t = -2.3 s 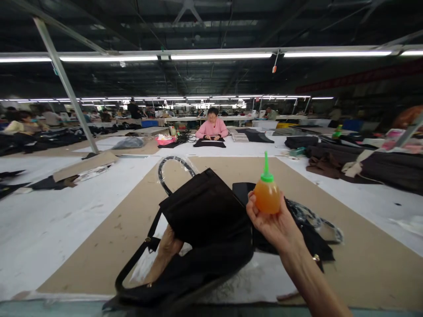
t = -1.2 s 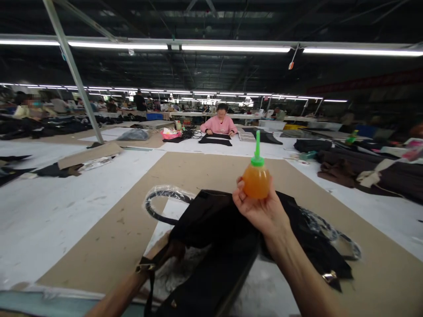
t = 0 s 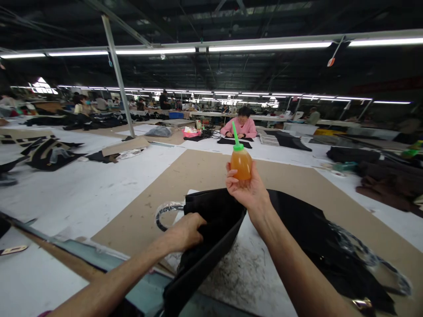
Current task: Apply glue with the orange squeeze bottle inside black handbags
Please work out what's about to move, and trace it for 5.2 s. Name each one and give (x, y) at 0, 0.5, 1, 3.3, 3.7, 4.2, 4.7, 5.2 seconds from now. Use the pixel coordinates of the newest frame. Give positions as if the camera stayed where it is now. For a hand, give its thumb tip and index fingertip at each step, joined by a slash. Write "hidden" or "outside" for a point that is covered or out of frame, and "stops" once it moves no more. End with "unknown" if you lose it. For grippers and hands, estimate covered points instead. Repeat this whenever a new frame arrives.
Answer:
orange squeeze bottle with green nozzle: (241, 164) (240, 176) (240, 178) hidden (298, 229) (295, 234) (284, 213) (278, 211)
black handbag with plastic-wrapped handles: (210, 240) (193, 239) (197, 234) hidden (204, 238) (178, 226) (184, 227) (188, 228)
left hand: (198, 241)/(203, 243) (105, 227)/(110, 218) (193, 219)/(191, 193) unknown
right hand: (253, 161)/(236, 159) (251, 170)/(233, 168) (252, 172)/(234, 169) unknown

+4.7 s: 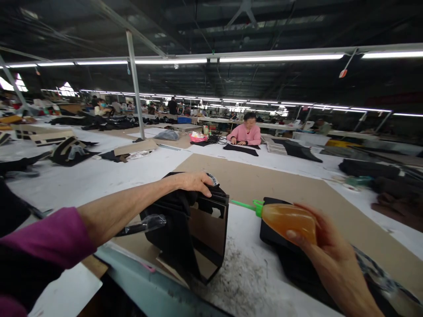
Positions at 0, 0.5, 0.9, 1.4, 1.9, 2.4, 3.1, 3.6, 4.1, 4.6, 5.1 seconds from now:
orange squeeze bottle with green nozzle: (286, 221) (281, 219) (281, 227) (282, 228) (279, 228) (275, 236) (262, 257) (253, 274) (249, 279) (248, 250) (241, 239)
black handbag with plastic-wrapped handles: (187, 226) (191, 228) (190, 228) (192, 230) (190, 227) (189, 226) (190, 224) (190, 227) (165, 238) (169, 226) (166, 233)
left hand: (211, 197)/(211, 198) (214, 199)/(214, 200) (214, 200)/(213, 201) (215, 203)/(213, 202) (214, 204)/(212, 203) (215, 205)/(213, 204) (216, 206)/(213, 206) (214, 212)/(211, 213) (202, 214)/(200, 217) (195, 206)/(195, 207) (193, 215)/(197, 216)
right hand: (289, 227)/(295, 207) (283, 223)/(290, 205) (283, 231)/(289, 213) (284, 233)/(290, 215) (282, 231)/(288, 215) (277, 241)/(283, 223) (263, 264)/(268, 244) (253, 282)/(258, 262) (256, 281)/(257, 267) (251, 249)/(253, 240) (240, 242)/(246, 231)

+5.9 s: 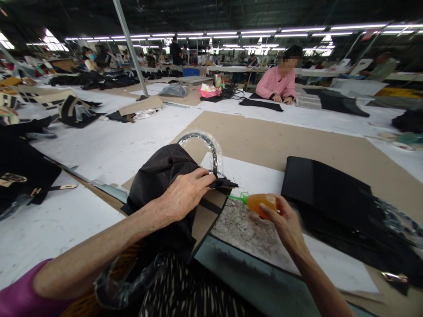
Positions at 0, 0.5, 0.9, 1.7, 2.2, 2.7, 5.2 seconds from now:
orange squeeze bottle with green nozzle: (260, 204) (260, 215) (258, 220) (254, 237) (252, 256) (256, 257) hidden
black handbag with plastic-wrapped handles: (178, 201) (179, 203) (179, 204) (183, 201) (181, 198) (184, 198) (211, 189)
right hand: (263, 205)/(266, 197) (264, 211)/(262, 206) (263, 216)/(259, 210) (258, 235)/(253, 225) (257, 254)/(251, 239) (262, 254)/(255, 240) unknown

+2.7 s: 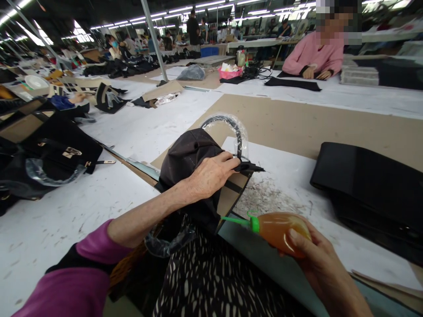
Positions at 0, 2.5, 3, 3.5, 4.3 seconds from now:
orange squeeze bottle with green nozzle: (281, 232) hidden hidden hidden (349, 105)
black handbag with plastic-wrapped handles: (204, 179) (230, 172) (232, 182) (233, 170) (245, 175)

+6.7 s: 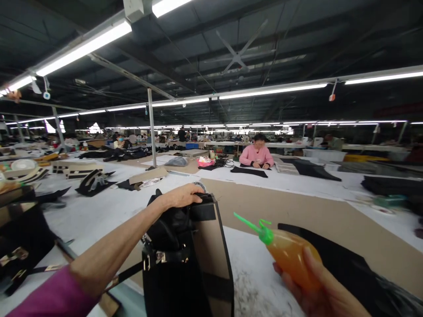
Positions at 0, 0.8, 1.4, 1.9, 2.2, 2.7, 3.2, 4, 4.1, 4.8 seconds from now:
orange squeeze bottle with green nozzle: hidden (282, 227) (280, 233) (283, 229) (283, 235) (285, 246) (292, 281) (300, 303) (293, 292) (248, 259)
black handbag with plastic-wrapped handles: (188, 260) (197, 274) (198, 274) (200, 276) (200, 278) (200, 283) (201, 281) (201, 254) (199, 237) (175, 240)
left hand: (201, 201)/(204, 203) (221, 219)/(227, 219) (222, 220)/(227, 221) (224, 221)/(230, 220) (225, 222)/(229, 223) (225, 222)/(229, 222) (226, 223)/(230, 224) (221, 208)/(225, 210) (217, 202)/(221, 204) (196, 226)/(204, 225)

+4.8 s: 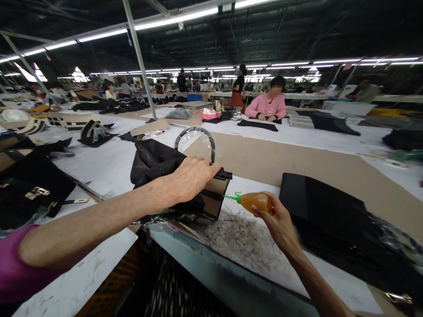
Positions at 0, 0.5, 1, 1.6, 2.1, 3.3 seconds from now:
orange squeeze bottle with green nozzle: (254, 203) (250, 213) (249, 213) (248, 221) (250, 223) (244, 240)
black handbag with plastic-wrapped handles: (180, 187) (176, 195) (169, 206) (166, 213) (167, 215) (167, 218)
left hand: (202, 175)/(211, 174) (199, 189)/(209, 185) (193, 205)/(205, 196) (187, 215)/(204, 202) (190, 216)/(203, 206) (194, 216)/(203, 207)
right hand: (254, 206)/(259, 196) (250, 214)/(254, 205) (250, 214)/(254, 206) (250, 219)/(251, 214) (252, 219)/(251, 217) (247, 235)/(243, 230)

